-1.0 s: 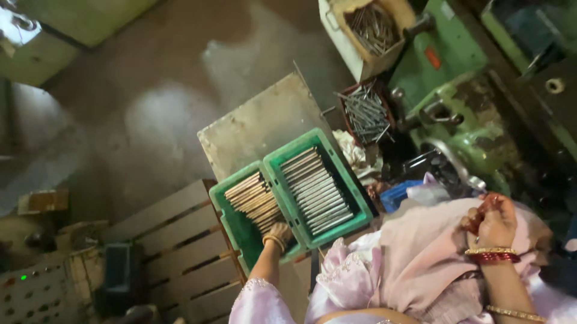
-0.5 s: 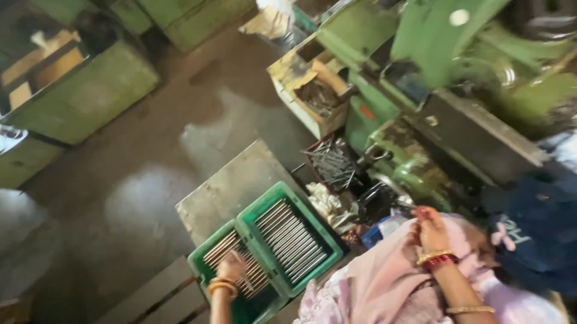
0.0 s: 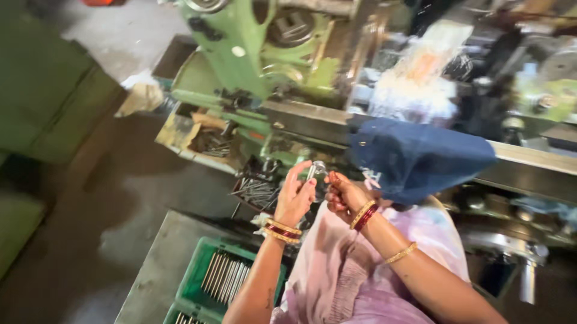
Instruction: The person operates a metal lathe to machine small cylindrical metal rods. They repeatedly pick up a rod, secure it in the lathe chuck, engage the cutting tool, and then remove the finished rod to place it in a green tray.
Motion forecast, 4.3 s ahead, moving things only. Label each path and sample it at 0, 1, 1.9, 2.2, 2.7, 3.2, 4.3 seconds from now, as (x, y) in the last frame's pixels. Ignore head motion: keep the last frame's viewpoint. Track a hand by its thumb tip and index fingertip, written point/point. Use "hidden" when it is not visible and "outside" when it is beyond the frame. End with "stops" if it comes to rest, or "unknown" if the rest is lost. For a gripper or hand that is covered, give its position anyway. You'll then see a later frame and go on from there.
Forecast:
small cylindrical metal rod: (311, 174) (337, 211) (387, 144) (415, 107) hidden hidden hidden
small metal clamp (lathe dog): (321, 168) (348, 213) (391, 148) (414, 112) (425, 46) stops
left hand: (311, 185)/(305, 166) (346, 223)/(340, 210) (357, 189)/(340, 189) (455, 88)/(417, 88) (441, 34)/(439, 48) (437, 43)/(430, 55) (439, 36)/(431, 51)
right hand: (333, 174)/(330, 182) (350, 208)/(352, 221) (476, 220)/(474, 215) outside outside outside outside

